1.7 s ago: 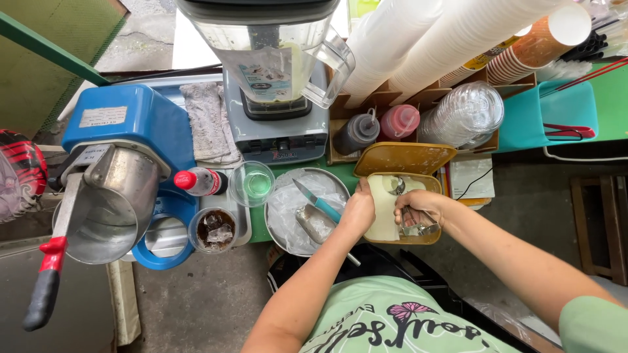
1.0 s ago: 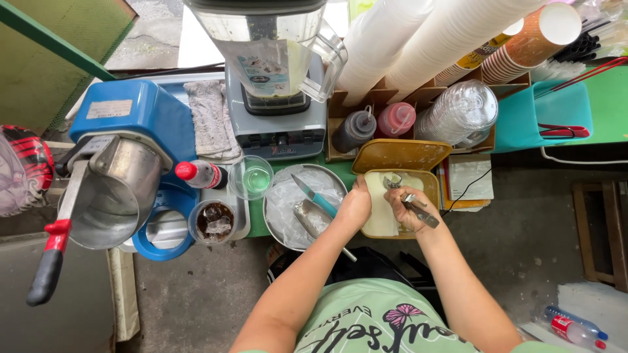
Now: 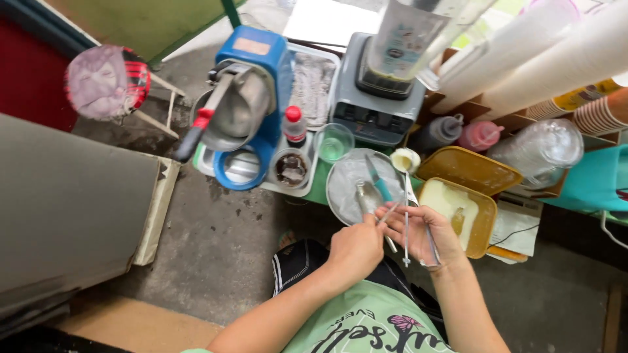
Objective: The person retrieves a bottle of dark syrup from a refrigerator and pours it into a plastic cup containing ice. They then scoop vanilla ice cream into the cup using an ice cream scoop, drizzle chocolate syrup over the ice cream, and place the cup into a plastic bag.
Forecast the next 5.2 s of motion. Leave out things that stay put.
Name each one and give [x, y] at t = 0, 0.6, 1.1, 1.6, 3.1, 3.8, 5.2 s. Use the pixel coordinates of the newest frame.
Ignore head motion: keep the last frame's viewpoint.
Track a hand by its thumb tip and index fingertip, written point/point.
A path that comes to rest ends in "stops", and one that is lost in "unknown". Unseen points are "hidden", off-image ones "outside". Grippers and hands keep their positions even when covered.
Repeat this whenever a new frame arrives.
metal ice cream scoop: [407, 193] [314, 188] [308, 184] [307, 182] [312, 186] [307, 181] [478, 235]
left hand: [385, 227]/[372, 232] [289, 219]/[282, 217] [270, 193]/[259, 177] [283, 165]/[282, 165] [291, 193]/[263, 144] [291, 193]/[263, 144] [428, 203]/[429, 182]
right hand: [408, 209]/[395, 205] [307, 202]/[327, 205] [303, 198]/[327, 202] [302, 196]/[325, 201] [309, 196]/[328, 199] [305, 196]/[328, 199] [479, 221]/[476, 232]

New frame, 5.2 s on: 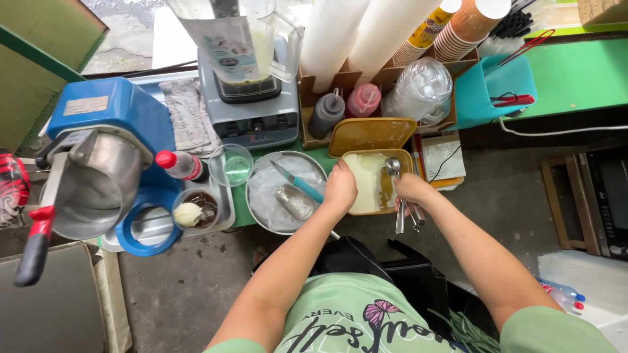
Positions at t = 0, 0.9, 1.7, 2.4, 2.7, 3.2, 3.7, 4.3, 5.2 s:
metal ice cream scoop: [399, 192] [398, 189] [391, 190] [382, 187] [376, 185] [370, 182] [373, 183] [384, 192] [234, 220]
left hand: [347, 182]/[340, 162] [340, 179]/[333, 159] [341, 181]/[338, 177] [341, 180]/[337, 175] [341, 180]/[338, 176] [341, 181]/[337, 175] [342, 181]/[339, 176] [346, 177]/[335, 174] [201, 266]/[206, 274]
right hand: [394, 180]/[398, 190] [389, 175]/[392, 187] [378, 179]/[381, 192] [370, 179]/[372, 190] [367, 176]/[368, 186] [363, 173]/[364, 180] [365, 169]/[367, 172] [375, 174]/[375, 181] [234, 235]/[237, 236]

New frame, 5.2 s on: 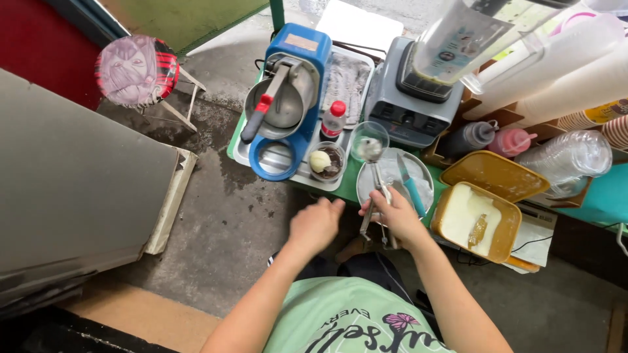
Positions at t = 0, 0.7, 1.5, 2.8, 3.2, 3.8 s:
metal ice cream scoop: [378, 181] [346, 179] [349, 185] [350, 179] [352, 175] [347, 175]
left hand: [347, 201]/[332, 212] [328, 185]/[300, 140] stops
right hand: [374, 192]/[369, 196] [339, 190]/[359, 193] [343, 193]/[361, 195] [344, 188]/[362, 191] [347, 185]/[363, 188] [340, 188]/[350, 193]

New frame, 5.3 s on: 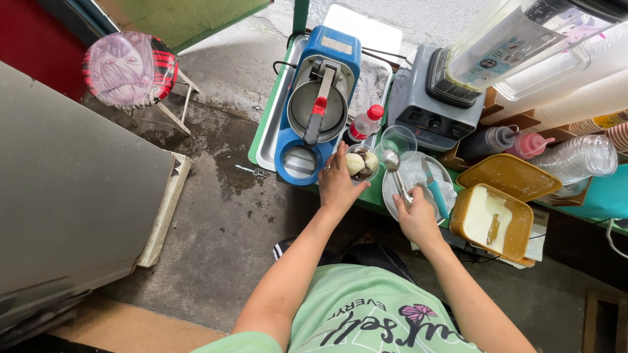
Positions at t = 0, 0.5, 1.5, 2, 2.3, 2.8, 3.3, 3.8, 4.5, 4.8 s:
metal ice cream scoop: [398, 182] [398, 182] [540, 252] [518, 238] [517, 235] [519, 229] [512, 223] [510, 219] [474, 191] [402, 181]
left hand: [368, 186]/[341, 141] [368, 186]/[342, 140] [465, 211]/[479, 179] [467, 211]/[464, 191] [470, 210]/[466, 192] [473, 209]/[468, 192] [473, 208]/[469, 190] [471, 208]/[467, 191] [460, 223]/[443, 233] [382, 208]/[367, 211]
right hand: [393, 196]/[405, 197] [390, 197]/[402, 198] [535, 245]/[530, 247] [517, 225]/[512, 238] [513, 225]/[510, 234] [511, 215]/[508, 226] [503, 212]/[503, 222] [500, 204]/[500, 211] [479, 196]/[458, 199] [395, 194]/[402, 194]

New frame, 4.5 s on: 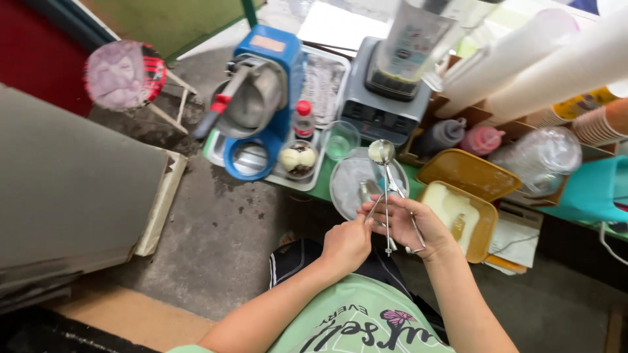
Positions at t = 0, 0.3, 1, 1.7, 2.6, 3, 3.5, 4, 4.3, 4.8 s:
metal ice cream scoop: [389, 186] [339, 174] [330, 171] [333, 174] [328, 170] [332, 176] [335, 181] [344, 185] [425, 202] [460, 237]
left hand: [373, 219]/[365, 230] [303, 203]/[296, 206] [297, 186]/[264, 145] [299, 185]/[267, 145] [300, 184]/[270, 146] [297, 183]/[268, 137] [298, 183]/[269, 137] [298, 187]/[269, 138] [297, 188]/[268, 137] [402, 209]/[405, 161]
right hand: [393, 192]/[375, 195] [322, 189]/[336, 190] [314, 189]/[335, 189] [314, 191]/[335, 189] [309, 188]/[328, 182] [322, 193]/[335, 184] [326, 198]/[340, 190] [333, 203]/[348, 193] [402, 218]/[408, 209] [460, 238]/[482, 243]

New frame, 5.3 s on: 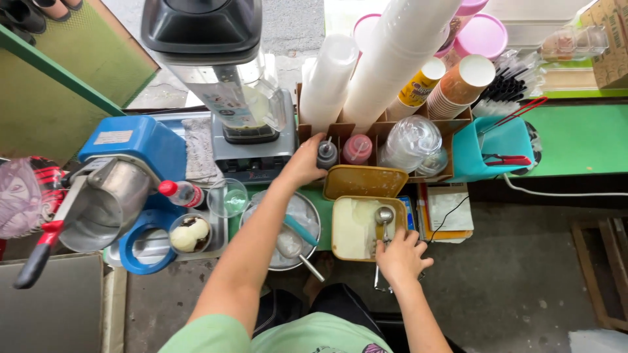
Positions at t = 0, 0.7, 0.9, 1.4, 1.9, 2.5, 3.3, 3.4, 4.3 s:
dark chocolate syrup squeeze bottle: [327, 154] [323, 200] [302, 201] [225, 228] [111, 245] [83, 268] [89, 259] [83, 256] [85, 242]
left hand: [324, 174]/[324, 134] [319, 233]/[281, 187] [242, 255]/[229, 252] [130, 303]/[136, 309] [83, 282]/[103, 285] [77, 286]/[101, 287] [73, 289]/[98, 288] [70, 289]/[95, 290] [73, 283]/[96, 286]
right hand: [382, 245]/[400, 232] [350, 178]/[318, 179] [307, 185]/[301, 187] [206, 216]/[219, 203] [64, 254]/[89, 213] [20, 286]/[50, 239] [28, 280]/[53, 229] [22, 277]/[48, 226] [26, 260]/[49, 211]

